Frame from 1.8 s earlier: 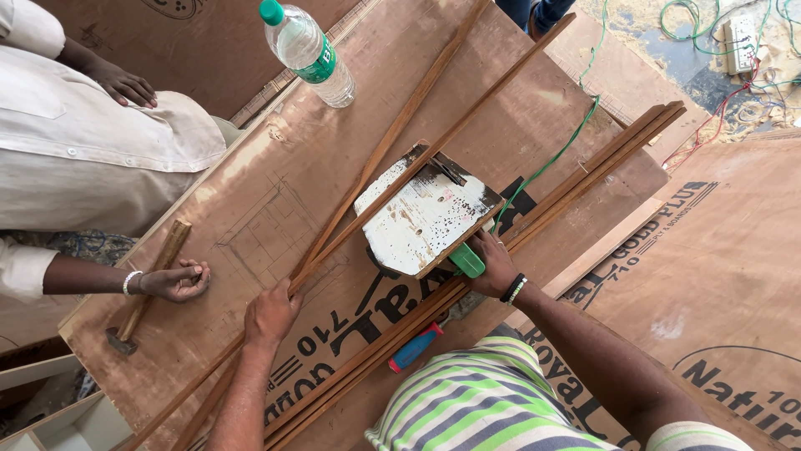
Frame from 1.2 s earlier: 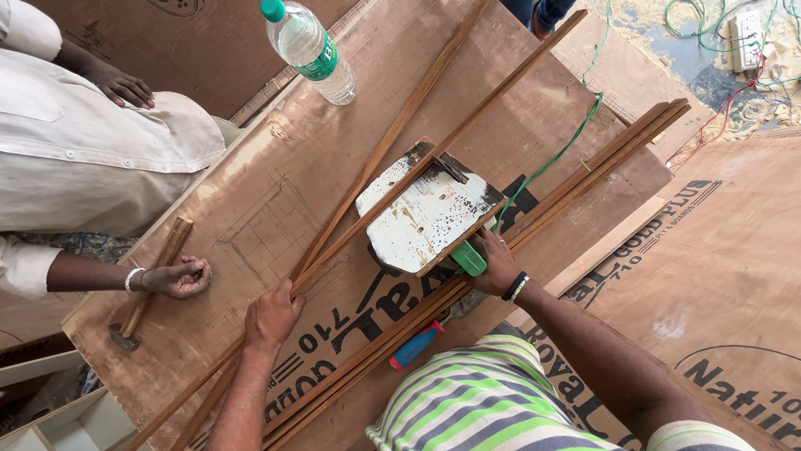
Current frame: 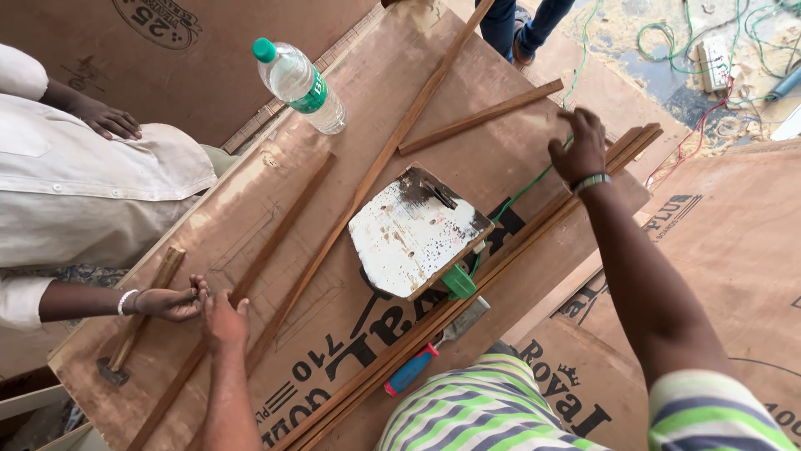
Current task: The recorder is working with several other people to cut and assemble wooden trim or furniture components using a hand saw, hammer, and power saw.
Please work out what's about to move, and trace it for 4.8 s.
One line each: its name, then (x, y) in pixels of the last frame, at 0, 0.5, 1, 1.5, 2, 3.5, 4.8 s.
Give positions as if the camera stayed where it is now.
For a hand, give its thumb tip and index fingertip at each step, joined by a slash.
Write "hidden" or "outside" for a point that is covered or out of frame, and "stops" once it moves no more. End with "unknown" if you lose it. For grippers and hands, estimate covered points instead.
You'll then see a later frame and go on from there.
short wooden strip: (481, 116) (477, 127) (593, 153) (596, 323) outside (299, 396) (296, 394)
long wooden strip: (230, 304) (192, 403) stops
left hand: (248, 301)/(228, 292) (286, 336)/(255, 331) (283, 334)/(252, 330) (292, 364)/(257, 356) outside outside/(233, 446) (253, 443)/(236, 437)
right hand: (554, 143)/(559, 116) (549, 108)/(546, 96) (695, 175)/(694, 171) (754, 345)/(728, 341) (502, 396)/(491, 409) (332, 353)/(356, 359) (262, 328)/(255, 322)

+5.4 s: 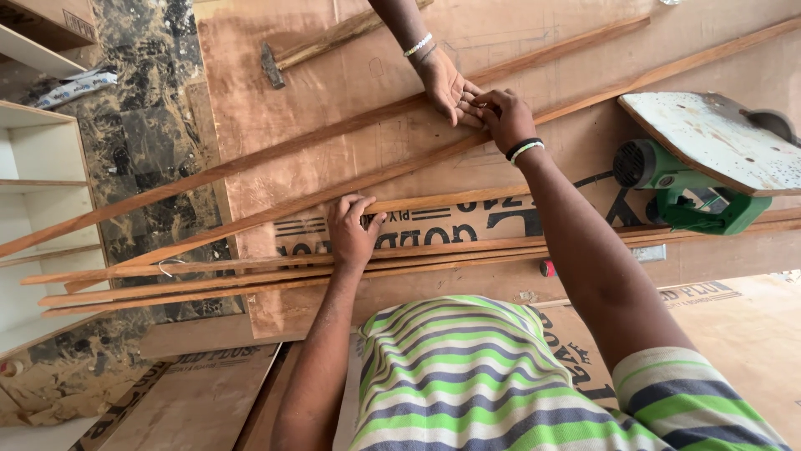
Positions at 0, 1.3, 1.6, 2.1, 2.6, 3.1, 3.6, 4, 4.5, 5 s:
short wooden strip: (448, 199) (451, 200) (451, 200) (437, 208) (475, 196) (465, 199) (469, 199) (466, 198) stops
wooden-handled hammer: (338, 35) (338, 35) (322, 60) (381, 161) (484, 279) (440, 261) (434, 261) (432, 261) (432, 257) (434, 254)
left hand: (386, 216)/(371, 200) (374, 225)/(373, 225) (366, 229)/(366, 226) (390, 213)/(387, 210) (401, 209)/(398, 207) (397, 210)/(394, 210) stops
right hand: (481, 112)/(479, 102) (355, 74)/(342, 37) (354, 67)/(345, 45) (417, 199)/(426, 179) (494, 301)/(491, 282) (465, 295)/(468, 265) (462, 290)/(463, 259) (460, 292)/(458, 258) (458, 285)/(459, 254) (458, 284)/(460, 252)

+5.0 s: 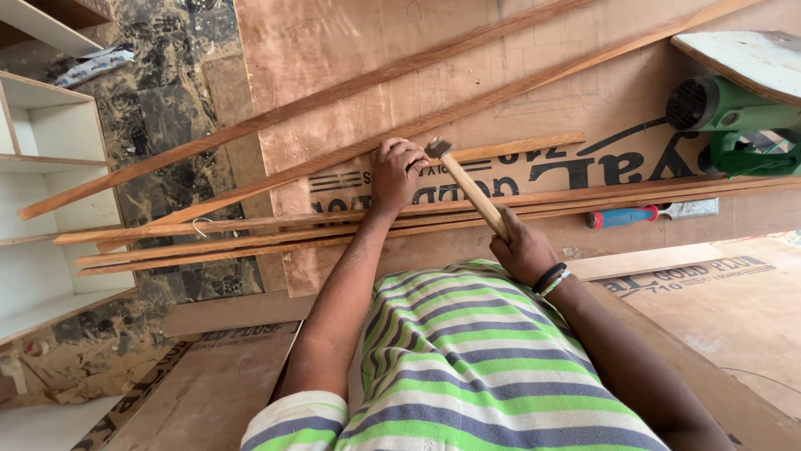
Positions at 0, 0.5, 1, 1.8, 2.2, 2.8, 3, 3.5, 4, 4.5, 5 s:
short wooden strip: (501, 149) (513, 142) (522, 140) (522, 140) (522, 140) (522, 140) (522, 140) (522, 140) (522, 140) (522, 140) (509, 152)
wooden-handled hammer: (476, 197) (585, 210) (639, 205) (637, 196) (630, 196) (632, 207) (634, 198) (630, 195) (639, 192) (643, 184) (653, 198)
left hand: (428, 158)/(425, 157) (452, 163)/(447, 129) (524, 77)/(518, 62) outside outside outside outside outside outside (591, 83)/(590, 82) (584, 138)/(581, 133)
right hand: (496, 238)/(499, 205) (579, 244)/(579, 222) (639, 238)/(639, 213) (648, 234)/(644, 208) (645, 239)/(645, 208) (643, 247)/(643, 218) (646, 241)/(644, 212) (648, 234)/(644, 206) (652, 235)/(650, 216) (654, 228)/(650, 203) (655, 235)/(652, 220)

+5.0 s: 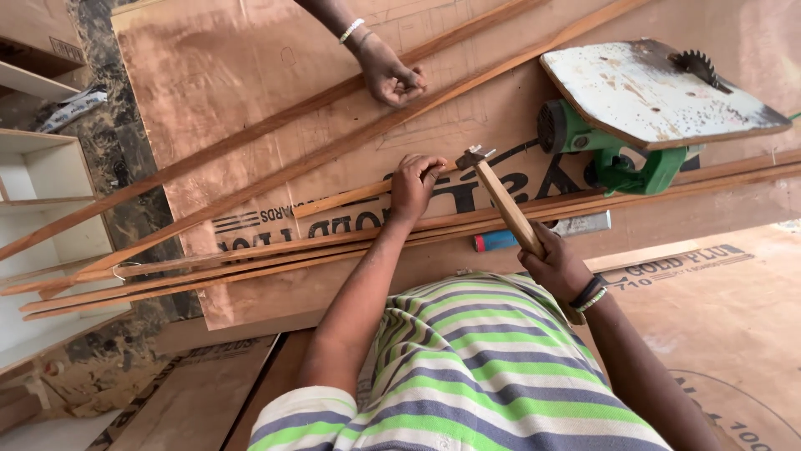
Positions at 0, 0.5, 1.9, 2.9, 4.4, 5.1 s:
wooden-handled hammer: (513, 219) (496, 221) (495, 217) (480, 208) (475, 209) (494, 194)
left hand: (444, 166)/(442, 162) (445, 168)/(442, 167) (431, 167)/(430, 164) (435, 167)/(431, 163) (432, 167)/(429, 164) (437, 187)/(423, 162)
right hand: (521, 254)/(522, 238) (507, 259)/(513, 232) (509, 256)/(513, 225) (493, 252)/(497, 224) (489, 250)/(490, 227) (500, 234)/(506, 206)

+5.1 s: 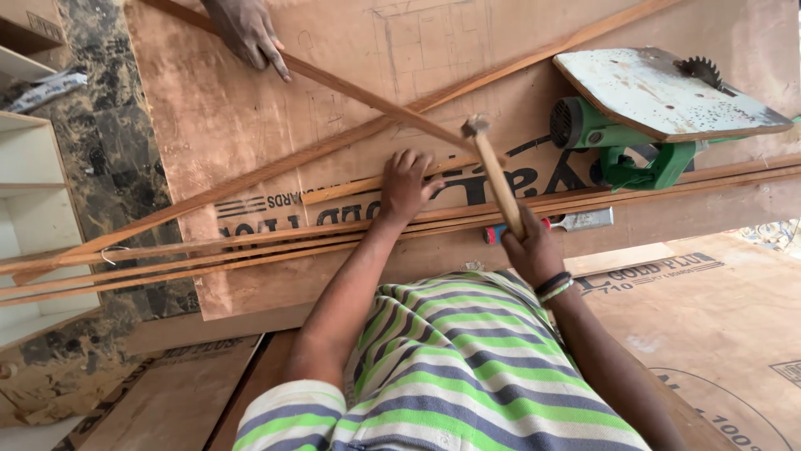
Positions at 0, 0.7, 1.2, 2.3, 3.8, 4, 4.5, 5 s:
short wooden strip: (393, 178) (357, 193) (422, 203) (677, 58) (707, 47) (699, 45) (692, 31) (695, 37)
wooden-handled hammer: (501, 190) (484, 105) outside stops
green power saw with white base plate: (663, 110) (663, 110) (663, 110) (601, 111) (710, 75) (699, 72) (692, 69) (700, 69)
left hand: (442, 181)/(431, 156) (405, 191)/(398, 176) (470, 214)/(470, 190) (554, 72)/(509, 60) (636, 36)/(610, 73) (627, 32)/(602, 75) (622, 26)/(608, 62) (605, 50)/(610, 72)
right hand: (505, 230)/(511, 204) (492, 148)/(502, 113) (529, 199)/(491, 198) (765, 114)/(725, 106) outside/(792, 49) (793, 53)/(778, 45) (787, 25)/(762, 35) (785, 14)/(760, 24)

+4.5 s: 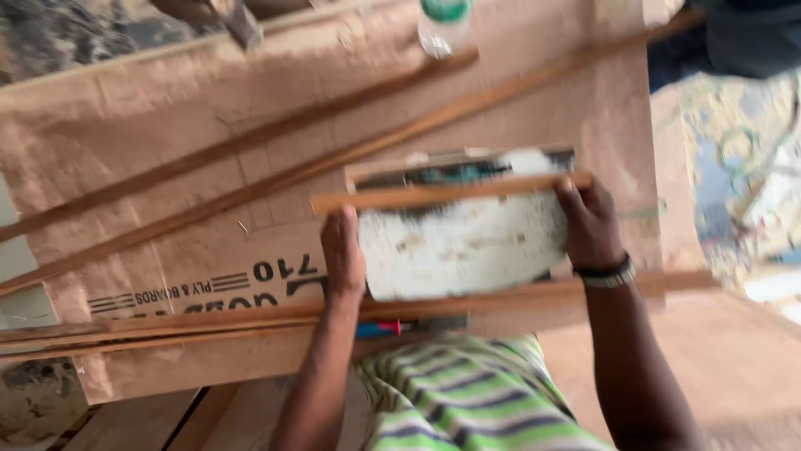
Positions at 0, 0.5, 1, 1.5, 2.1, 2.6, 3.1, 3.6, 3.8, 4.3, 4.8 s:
short wooden strip: (451, 193) (467, 189) (468, 183) (469, 177) (476, 178) (467, 181) (470, 180) stops
green power saw with white base plate: (461, 225) (478, 218) (479, 211) (478, 209) (486, 210) (473, 212) (476, 213) (482, 214) stops
left hand: (345, 213)/(358, 229) (352, 220)/(376, 227) (354, 207)/(379, 218) (355, 203)/(380, 219) (362, 205)/(381, 227) (347, 208)/(368, 200) (345, 208)/(369, 217) (351, 206)/(374, 225) stops
right hand: (564, 181)/(552, 179) (573, 160)/(558, 160) (592, 158)/(565, 156) (593, 156)/(567, 154) (599, 159)/(576, 153) (584, 159)/(569, 170) (592, 163)/(576, 175) stops

